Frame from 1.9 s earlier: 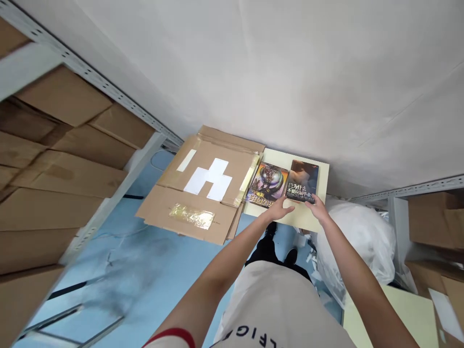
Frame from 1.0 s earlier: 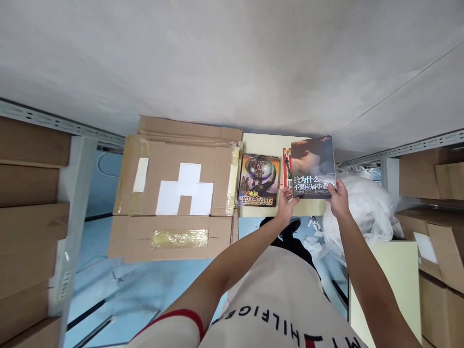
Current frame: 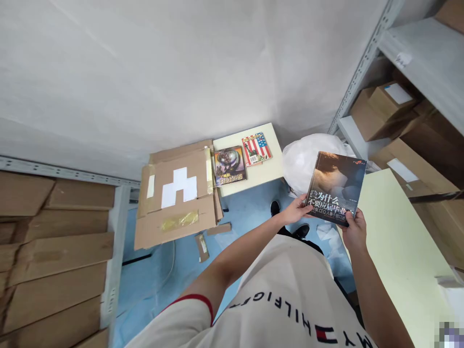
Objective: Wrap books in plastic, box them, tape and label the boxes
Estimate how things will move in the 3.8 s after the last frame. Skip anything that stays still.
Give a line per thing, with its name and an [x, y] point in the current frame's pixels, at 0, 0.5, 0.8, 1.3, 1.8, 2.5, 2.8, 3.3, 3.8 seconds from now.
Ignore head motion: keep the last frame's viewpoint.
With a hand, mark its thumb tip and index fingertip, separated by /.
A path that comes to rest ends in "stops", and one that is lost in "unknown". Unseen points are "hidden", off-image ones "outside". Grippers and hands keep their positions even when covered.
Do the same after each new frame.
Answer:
dark paperback book with Chinese title: [336, 189] [379, 223] [399, 237] [409, 233] [420, 245] [436, 232] [436, 225] [435, 231] [433, 237]
left hand: [316, 207]/[316, 198] [351, 223]/[353, 216] [367, 227]/[371, 223] [381, 214]/[378, 212] [384, 215]/[383, 214] [401, 213]/[390, 208] [399, 205]/[385, 203] [388, 215]/[380, 212] [390, 210]/[377, 204]
right hand: [345, 209]/[347, 207] [414, 238]/[408, 231] outside/[455, 255] outside outside outside outside outside outside

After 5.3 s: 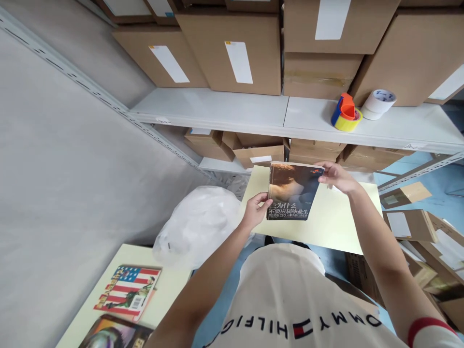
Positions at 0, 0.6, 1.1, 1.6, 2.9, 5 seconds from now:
dark paperback book with Chinese title: [293, 191] [298, 198] [297, 206] [268, 194] [263, 185] [264, 184]
left hand: [274, 200]/[272, 199] [282, 204]/[280, 203] [281, 217]/[279, 203] [259, 205]/[256, 194] [252, 202]/[252, 192] [345, 124]/[337, 117]
right hand: [315, 179]/[311, 167] [318, 209]/[313, 196] [315, 211]/[314, 203] [278, 200]/[283, 193] [272, 206]/[276, 196] unknown

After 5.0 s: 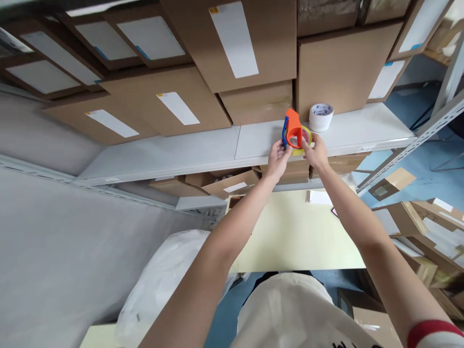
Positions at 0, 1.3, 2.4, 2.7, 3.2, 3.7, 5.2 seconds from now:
orange and blue tape dispenser: [295, 132] [322, 225] stops
translucent plastic wrapping sheet: hidden hidden hidden hidden [150, 303] [116, 314] [155, 272]
left hand: [291, 146]/[285, 139] [317, 230]/[317, 228] [200, 291]/[200, 286] [190, 291]/[187, 287] [136, 312]/[142, 308] [132, 323]/[124, 300] [107, 277]/[119, 274]

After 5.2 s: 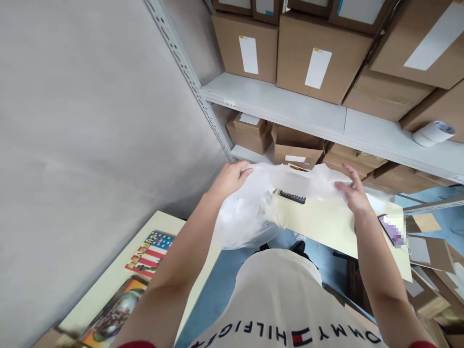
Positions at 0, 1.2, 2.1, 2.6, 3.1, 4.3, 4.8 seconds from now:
dark paperback book with Chinese title: [294, 186] [294, 186] [294, 186] [294, 186] [297, 181] [338, 225] [334, 225]
translucent plastic wrapping sheet: [297, 182] [315, 217] [313, 226] [312, 220] [304, 217] stops
left hand: [252, 170]/[253, 173] [292, 195]/[288, 193] [307, 234]/[307, 216] [303, 208]/[298, 199] [284, 190]/[285, 187] [322, 234]/[322, 226] [323, 238]/[319, 223]
right hand: [333, 185]/[340, 168] [353, 229]/[355, 223] [325, 230]/[332, 219] [319, 212]/[323, 203] [303, 191]/[304, 191] [346, 237]/[346, 233] [340, 239]/[343, 232]

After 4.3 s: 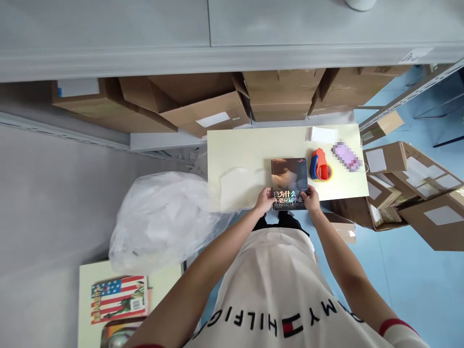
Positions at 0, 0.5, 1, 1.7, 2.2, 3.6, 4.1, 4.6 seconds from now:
dark paperback book with Chinese title: [289, 184] [290, 182] [294, 182] [282, 176] [277, 179] [246, 178] [250, 181] [234, 157]
translucent plastic wrapping sheet: [254, 189] [254, 189] [263, 187] [268, 179] [272, 179] [248, 180] [251, 183] [234, 160]
left hand: [277, 199]/[275, 191] [282, 199]/[275, 186] [295, 195]/[294, 185] [273, 184]/[274, 180] [267, 190]/[265, 178] [236, 175]/[249, 183] [243, 189]/[238, 185] [227, 170]/[224, 167]
right hand: [301, 192]/[302, 186] [298, 193]/[301, 183] [304, 191]/[303, 188] [275, 199]/[275, 184] [269, 201]/[269, 191] [235, 193]/[243, 184] [261, 198]/[271, 189] [247, 178]/[253, 169]

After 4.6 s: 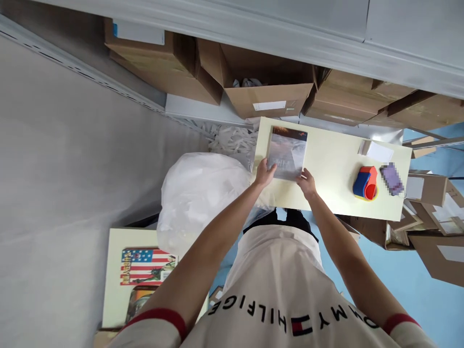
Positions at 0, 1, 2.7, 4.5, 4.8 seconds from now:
dark paperback book with Chinese title: [286, 154] [281, 145] stops
left hand: [276, 165]/[269, 158] [267, 174]/[259, 165] outside outside outside
right hand: [295, 178]/[298, 169] [307, 183]/[307, 174] outside/[200, 345] unknown

